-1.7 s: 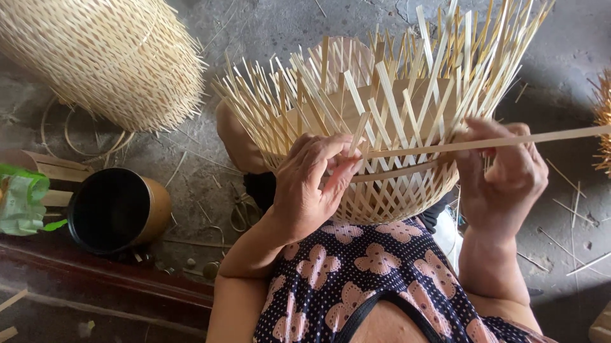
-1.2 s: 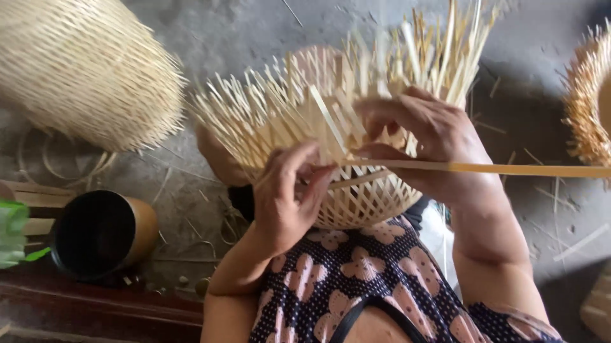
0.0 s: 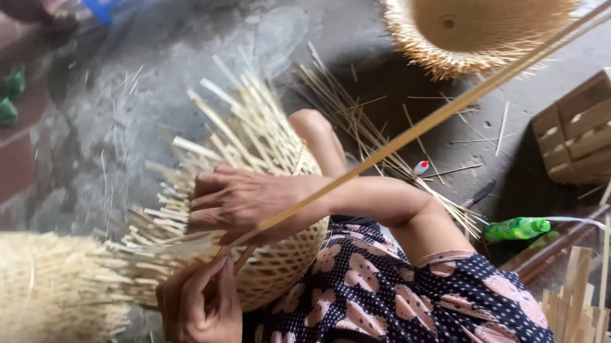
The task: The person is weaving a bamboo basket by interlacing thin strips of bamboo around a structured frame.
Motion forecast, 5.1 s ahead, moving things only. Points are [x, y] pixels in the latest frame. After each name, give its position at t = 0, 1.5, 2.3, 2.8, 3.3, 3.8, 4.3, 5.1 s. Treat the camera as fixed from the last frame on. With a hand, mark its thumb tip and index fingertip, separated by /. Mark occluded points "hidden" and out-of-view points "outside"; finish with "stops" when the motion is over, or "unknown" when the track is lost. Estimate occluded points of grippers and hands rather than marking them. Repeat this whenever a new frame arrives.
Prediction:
half-woven bamboo basket: [243, 214] [202, 244] [206, 243] [201, 241] [201, 237] [203, 236] [208, 235] [209, 234]
long thin bamboo weaving strip: [415, 131] [291, 203] [300, 193] [288, 192] [303, 188] [310, 193] [304, 186] [298, 188]
left hand: [229, 263]/[218, 259] [219, 255]/[197, 259] [232, 248]/[201, 248] [233, 245]/[166, 233] [242, 245]/[212, 246] [237, 244]/[221, 240] [234, 247]/[209, 233] [232, 249]/[211, 239]
right hand: [226, 264]/[193, 237] [219, 246]/[206, 230] [229, 249]/[215, 245] [221, 240]/[207, 233] [220, 229]/[214, 229] [225, 206]/[221, 196] [232, 211]/[234, 199] [234, 206]/[234, 191]

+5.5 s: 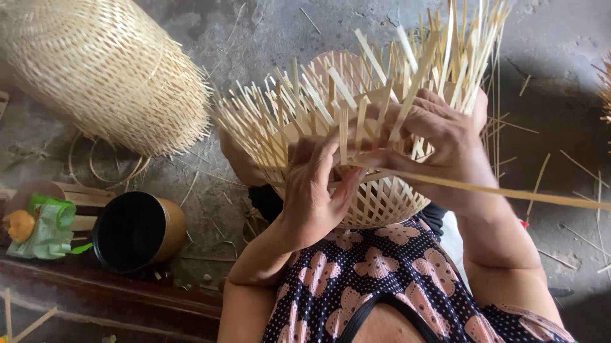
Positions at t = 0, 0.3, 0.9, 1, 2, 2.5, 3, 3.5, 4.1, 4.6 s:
half-woven bamboo basket: [353, 138] [350, 141] [355, 137] [355, 137] [360, 135] [353, 133] [353, 137] [348, 134] [341, 140] [338, 138]
long thin bamboo weaving strip: [487, 190] [473, 190] [482, 121] [486, 118] [510, 103] [499, 104] [488, 114] [503, 106] [514, 102] [480, 99]
left hand: [364, 167]/[346, 130] [361, 171]/[330, 140] [356, 163]/[346, 151] [357, 164]/[347, 151] [357, 162]/[353, 153] [365, 166]/[352, 155] [365, 167]/[352, 159] [348, 171]/[337, 163] [343, 180]/[337, 170] [337, 172]/[334, 165]
right hand: [364, 161]/[372, 129] [361, 160]/[366, 137] [453, 128]/[447, 112] [451, 119]/[456, 105] [387, 140]/[388, 124] [371, 134]/[377, 121] [360, 143]/[376, 127] [350, 142]/[357, 121] [334, 144]/[337, 132] [342, 158]/[344, 140]

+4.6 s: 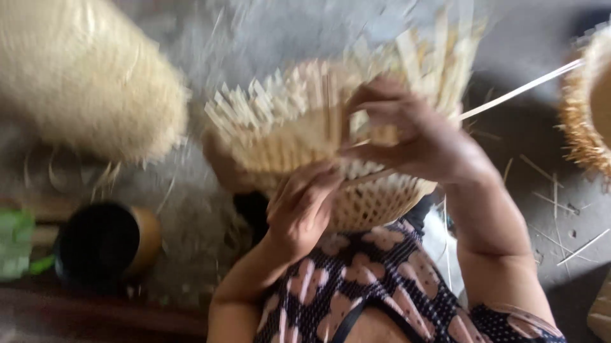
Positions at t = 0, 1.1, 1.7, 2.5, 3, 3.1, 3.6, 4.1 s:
half-woven bamboo basket: [339, 145] [341, 151] [361, 141] [349, 143] [354, 142] [354, 142] [351, 144] [348, 144]
long thin bamboo weaving strip: [473, 111] [477, 130] [462, 128] [489, 120] [475, 147] [466, 140] [449, 132] [443, 118]
left hand: [336, 178]/[334, 171] [241, 146]/[224, 129] [266, 162]/[262, 158] [350, 172]/[350, 148] [348, 167]/[348, 152] [339, 168]/[339, 151] [328, 170]/[320, 156] [332, 167]/[329, 152]
right hand: [344, 164]/[346, 146] [464, 111]/[442, 94] [489, 114]/[484, 96] [430, 144]/[438, 139] [378, 134]/[384, 117] [380, 133]/[387, 119] [383, 129]/[384, 109] [431, 123]/[428, 121]

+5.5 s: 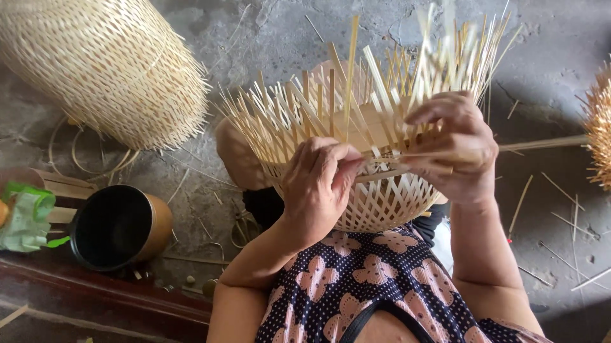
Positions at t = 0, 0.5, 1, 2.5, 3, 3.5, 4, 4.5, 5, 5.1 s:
half-woven bamboo basket: [361, 141] [364, 141] [372, 141] [375, 134] [369, 134] [366, 134] [369, 141] [373, 125] [370, 133] [368, 134]
long thin bamboo weaving strip: [477, 150] [489, 119] [448, 135] [428, 129] [433, 125] [431, 128] [429, 130] [440, 121] [432, 130] [432, 135]
left hand: [366, 165]/[349, 155] [353, 158]/[346, 143] [353, 163]/[349, 154] [371, 271]/[366, 193] [374, 296]/[370, 196] [379, 279]/[369, 192] [354, 177]/[340, 158] [374, 190]/[354, 200] [366, 187]/[356, 197] [361, 187]/[353, 202]
right hand: [399, 166]/[406, 157] [456, 145]/[474, 117] [432, 139]/[449, 139] [424, 126]/[449, 127] [437, 127]/[455, 128] [431, 127]/[453, 131] [430, 133]/[447, 136] [441, 117]/[461, 118] [433, 131]/[453, 135] [435, 131]/[451, 141]

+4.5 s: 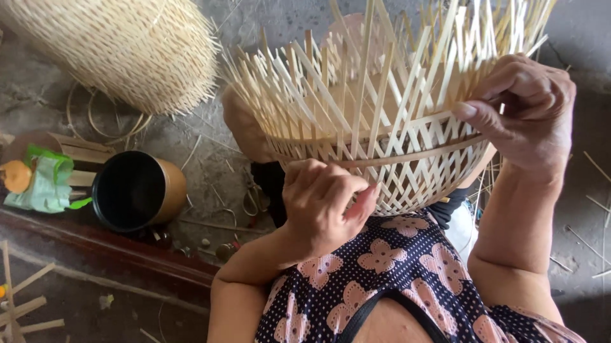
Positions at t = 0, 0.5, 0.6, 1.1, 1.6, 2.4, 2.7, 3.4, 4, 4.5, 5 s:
half-woven bamboo basket: [380, 116] [377, 125] [375, 126] [380, 134] [385, 135] [386, 138] [380, 135] [383, 135] [381, 138] [385, 139] [380, 144]
long thin bamboo weaving strip: [456, 111] [446, 121] [446, 127] [551, 113] [540, 166] [548, 159] [538, 108] [534, 106] [523, 111] [534, 114] [517, 107]
left hand: [379, 186]/[357, 196] [370, 184]/[360, 194] [366, 183]/[357, 198] [383, 162]/[382, 142] [406, 158]/[400, 146] [406, 156]/[399, 149] [398, 152]/[393, 139] [404, 154]/[399, 140] [401, 155]/[397, 141] [391, 166]/[375, 142] [390, 165]/[386, 140]
right hand: [458, 106]/[481, 107] [448, 122]/[470, 127] [449, 123]/[467, 133] [484, 132]/[500, 134] [420, 141]/[430, 125] [481, 167]/[480, 161] [451, 160]/[465, 152] [452, 120]/[471, 112] [411, 127]/[419, 118] [395, 139]/[406, 104] [405, 148]/[410, 139]

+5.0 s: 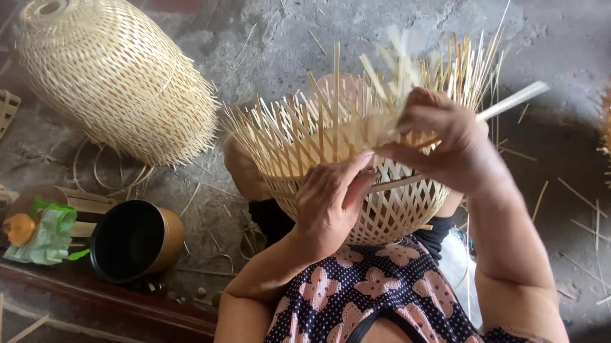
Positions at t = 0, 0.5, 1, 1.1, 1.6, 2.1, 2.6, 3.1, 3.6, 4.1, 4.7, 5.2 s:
half-woven bamboo basket: [361, 157] [360, 156] [353, 170] [351, 168] [357, 152] [356, 155] [356, 153] [361, 151] [366, 152] [361, 151] [358, 146] [341, 179]
long thin bamboo weaving strip: [473, 119] [465, 118] [452, 127] [468, 132] [457, 117] [466, 122] [467, 119] [439, 136] [435, 133] [433, 132] [491, 114] [481, 146]
left hand: [374, 177]/[365, 154] [372, 174]/[353, 153] [367, 181]/[347, 160] [365, 185]/[346, 159] [361, 182]/[346, 172] [359, 186]/[354, 170] [366, 190]/[356, 178] [360, 190]/[345, 177] [302, 189]/[294, 182] [323, 188]/[311, 168] [248, 152]/[236, 130] [249, 141]/[233, 118]
right hand: [382, 159]/[385, 151] [371, 144]/[388, 136] [374, 172]/[371, 163] [359, 163]/[358, 143] [355, 149]/[359, 131] [346, 152]/[362, 136] [385, 160]/[419, 103] [438, 136]/[453, 137] [438, 133]/[454, 132] [441, 127]/[449, 129] [489, 112]/[486, 92] [456, 157]/[445, 139]

